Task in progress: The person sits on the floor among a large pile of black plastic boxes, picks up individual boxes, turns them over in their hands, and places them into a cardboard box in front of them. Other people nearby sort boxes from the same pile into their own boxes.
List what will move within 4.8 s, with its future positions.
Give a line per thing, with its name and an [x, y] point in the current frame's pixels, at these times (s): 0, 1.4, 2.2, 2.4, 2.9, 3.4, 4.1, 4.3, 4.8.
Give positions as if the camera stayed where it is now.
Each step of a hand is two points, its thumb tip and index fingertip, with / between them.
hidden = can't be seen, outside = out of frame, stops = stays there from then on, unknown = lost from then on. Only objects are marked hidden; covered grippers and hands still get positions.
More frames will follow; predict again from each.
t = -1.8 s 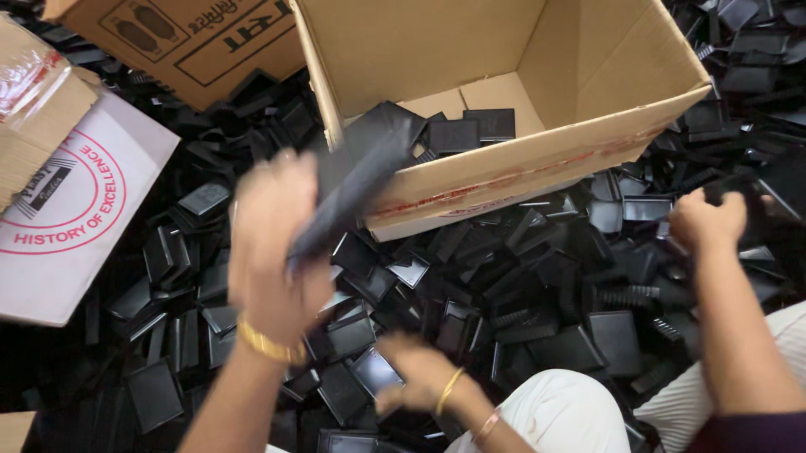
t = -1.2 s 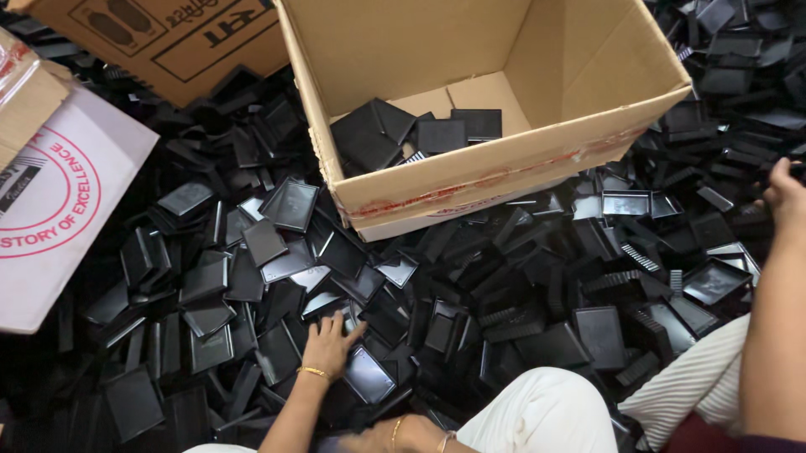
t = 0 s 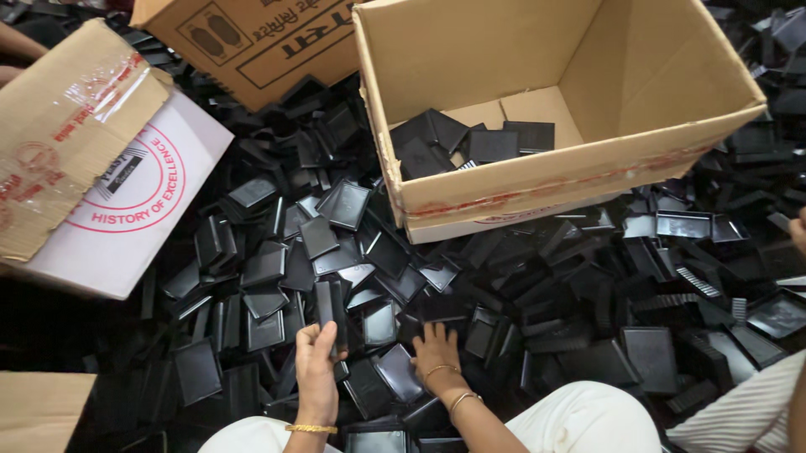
black plastic box: [435, 315] [387, 326] [460, 158] stops
black plastic box half: [331, 315] [383, 329] hidden hidden hidden hidden hidden hidden hidden
black plastic box: hidden hidden hidden hidden [477, 338] [467, 323] [427, 335] [417, 336] [410, 337]
black plastic box half: hidden hidden hidden hidden hidden [303, 313] [408, 345] [407, 341] [404, 340]
left hand: [328, 325]/[330, 328] [373, 341]/[361, 319] [366, 281]/[347, 252] [357, 359]/[359, 305] [355, 352]/[339, 319] [328, 325]/[321, 291] [422, 369]/[404, 320] [420, 362]/[401, 318] [417, 364]/[409, 321]
right hand: [405, 359]/[409, 334] [402, 335]/[398, 301] [453, 283]/[478, 249] [461, 310]/[482, 264] [493, 306]/[487, 287] [488, 292]/[467, 278] [457, 310]/[428, 302] [448, 325]/[424, 306] [427, 344]/[424, 308]

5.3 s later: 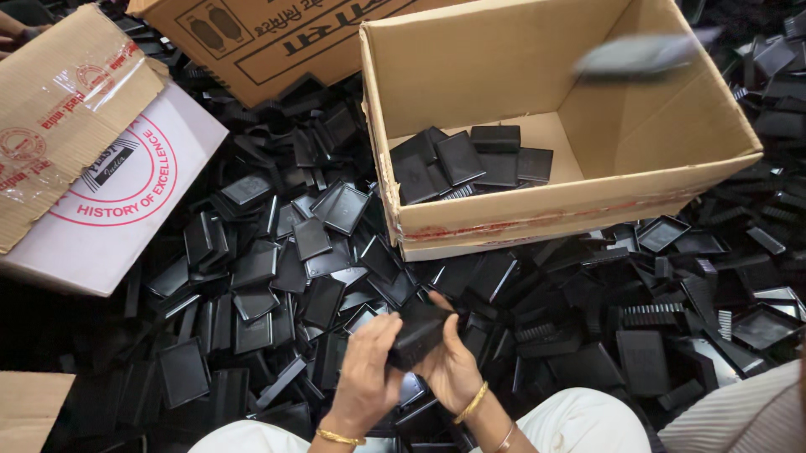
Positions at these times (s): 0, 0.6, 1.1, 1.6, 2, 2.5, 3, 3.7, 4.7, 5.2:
black plastic box: [416, 335] [408, 155] [408, 191] [408, 191] [408, 191] [408, 191] [408, 191] [408, 191] hidden hidden
black plastic box half: [412, 335] [412, 157] hidden hidden hidden hidden hidden hidden hidden hidden
black plastic box: hidden hidden [499, 279] [483, 330] [428, 337] [433, 340] [430, 355] [438, 349] [479, 138] hidden
left hand: [399, 357]/[394, 319] [375, 216]/[365, 184] [390, 357]/[413, 323] [418, 344]/[413, 337] [426, 358]/[420, 324] [443, 378]/[432, 330] [448, 400]/[437, 358] [438, 382]/[430, 341] [375, 362]/[397, 338] [372, 333]/[370, 301]
right hand: [453, 319]/[430, 297] [448, 289]/[476, 253] [499, 280]/[529, 259] [522, 311]/[500, 307] [447, 327]/[458, 299] [472, 337]/[448, 304] [478, 367]/[452, 319] [485, 329]/[455, 309] [410, 399]/[408, 383] [406, 352]/[418, 334]

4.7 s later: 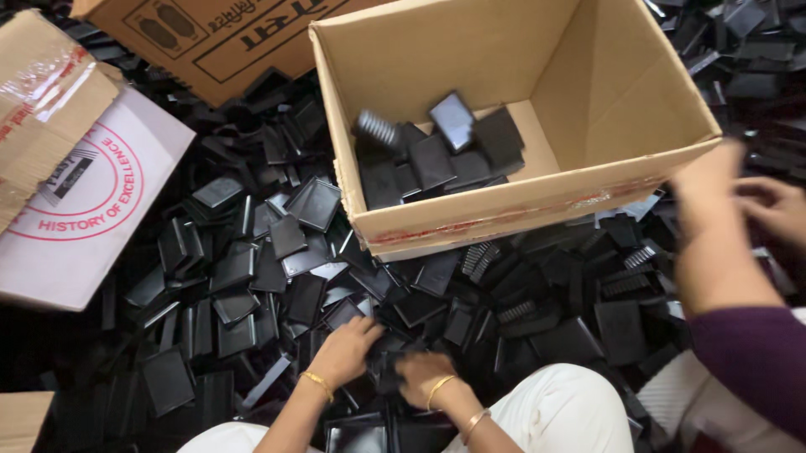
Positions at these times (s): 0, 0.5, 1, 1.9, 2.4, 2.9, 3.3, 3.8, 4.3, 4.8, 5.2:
black plastic box: hidden [342, 304] [318, 316] [368, 323] [383, 330] [383, 327] [336, 299] [427, 170] stops
black plastic box half: hidden [404, 327] [386, 332] [403, 322] [390, 333] [385, 327] [338, 301] hidden hidden hidden hidden
black plastic box: hidden hidden hidden hidden hidden hidden hidden hidden [404, 326] [393, 356] [393, 360]
black plastic box half: hidden hidden hidden hidden hidden hidden hidden hidden [356, 324] [378, 359] [384, 362]
left hand: [363, 354]/[383, 328] [358, 326]/[354, 294] [271, 315]/[280, 316] [369, 346]/[358, 313] [383, 360]/[373, 320] [376, 345]/[363, 319] [339, 307]/[304, 276] [371, 343]/[351, 322] [375, 339]/[349, 293] [395, 397]/[381, 332] [401, 401]/[385, 358]
right hand: [400, 388]/[398, 372] [391, 342]/[403, 323] [371, 375]/[391, 328] [412, 352]/[411, 294] [400, 354]/[420, 269] [400, 340]/[396, 301] [378, 368]/[385, 321] [386, 372]/[387, 327] [408, 304]/[404, 297] [406, 325]/[385, 307] [407, 337]/[386, 313]

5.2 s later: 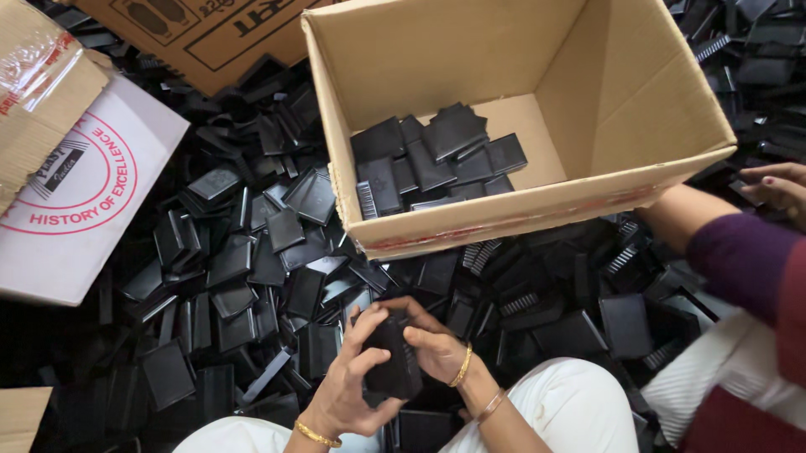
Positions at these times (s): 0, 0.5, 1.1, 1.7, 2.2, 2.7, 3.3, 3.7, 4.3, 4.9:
open cardboard box: [506, 120] [506, 120] [506, 120] [506, 120] [506, 120] [506, 120] [530, 121] [574, 112] [572, 99] [572, 99]
black plastic box: [393, 355] [388, 332] [371, 332] [371, 339] [383, 334] [369, 349] [419, 114] hidden hidden hidden
black plastic box half: [384, 356] [383, 331] [368, 333] [368, 341] [380, 334] [366, 350] hidden hidden hidden hidden
black plastic box: hidden hidden hidden hidden hidden hidden hidden hidden [430, 300] [382, 350]
left hand: [402, 395]/[385, 352] [382, 360]/[380, 320] [385, 355]/[362, 321] [383, 370]/[369, 333] [365, 360]/[365, 327] [353, 361]/[337, 337] [416, 178]/[370, 133] [443, 199]/[401, 139] [354, 332]/[339, 292] [380, 382]/[359, 303]
right hand: [407, 331]/[386, 306] [413, 318]/[395, 292] [389, 347]/[387, 289] [401, 364]/[384, 292] [405, 333]/[398, 287] [405, 318]/[403, 293] [452, 279]/[461, 235] [399, 346]/[405, 307] [423, 320]/[436, 296] [386, 389]/[380, 319]

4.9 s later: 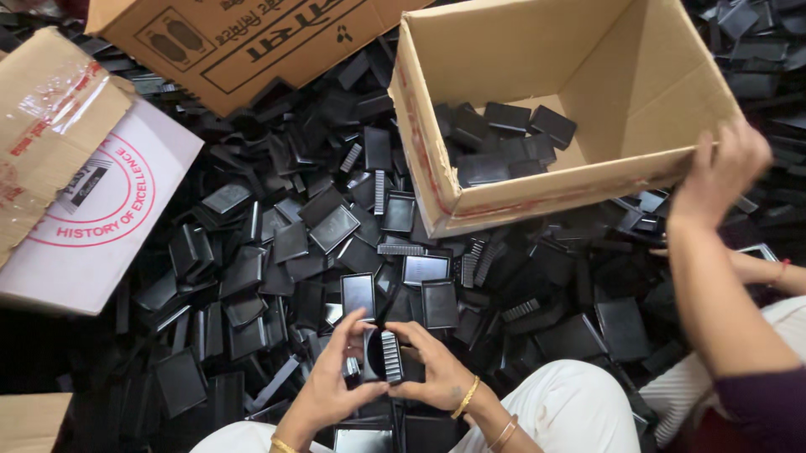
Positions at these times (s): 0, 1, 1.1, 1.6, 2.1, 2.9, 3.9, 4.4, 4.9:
black plastic box: [388, 356] [388, 343] [394, 331] [389, 284] hidden hidden hidden hidden hidden
black plastic box: [438, 303] [438, 303] [438, 304] [434, 306] [432, 307] [433, 307] [381, 333] [392, 328] [397, 310]
left hand: [386, 387]/[365, 310] [395, 381]/[383, 318] [391, 381]/[375, 324] [369, 308]/[368, 272] [372, 293]/[369, 291] [351, 341]/[324, 295] [371, 370]/[359, 336] [388, 369]/[373, 326] [379, 319]/[369, 291]
right hand: [392, 394]/[385, 326] [394, 362]/[407, 307] [406, 332]/[415, 292] [411, 318]/[427, 283] [410, 341]/[439, 319] [407, 326]/[446, 307] [417, 362]/[421, 292] [420, 346]/[425, 287] [415, 328]/[422, 295]

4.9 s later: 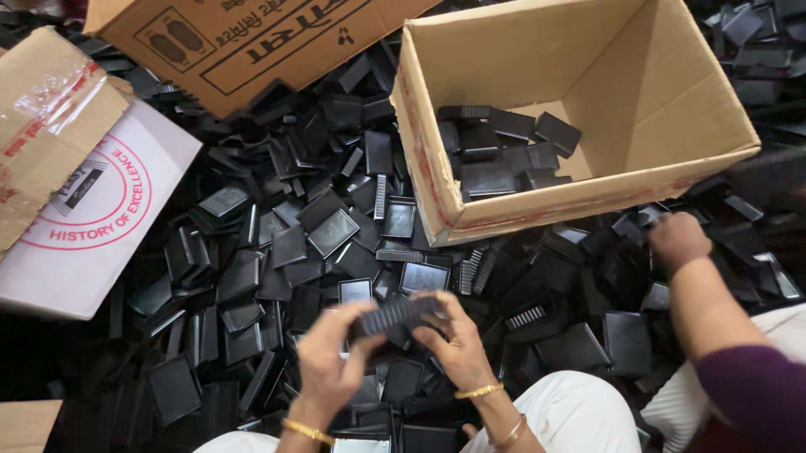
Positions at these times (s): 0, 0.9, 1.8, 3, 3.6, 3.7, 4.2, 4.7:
black plastic box: [397, 316] [516, 127] [516, 127] hidden hidden hidden hidden hidden
black plastic box half: [355, 293] [357, 304] [378, 369] hidden hidden hidden hidden hidden
black plastic box: hidden [433, 303] [390, 368] [523, 148] stops
black plastic box: hidden hidden hidden [433, 323] [382, 338] [383, 336] [409, 329] [410, 245]
left hand: [379, 327]/[369, 298] [369, 329]/[360, 311] [360, 314]/[357, 324] [382, 352]/[376, 333] [388, 366]/[365, 313] [388, 366]/[363, 319] [405, 377]/[392, 322] [375, 267]/[374, 233]
right hand: [415, 334]/[422, 301] [426, 319]/[444, 280] [404, 348]/[383, 329] [439, 301]/[452, 278] [393, 374]/[390, 309] [395, 372]/[394, 305] [425, 316]/[419, 289] [398, 337]/[407, 295]

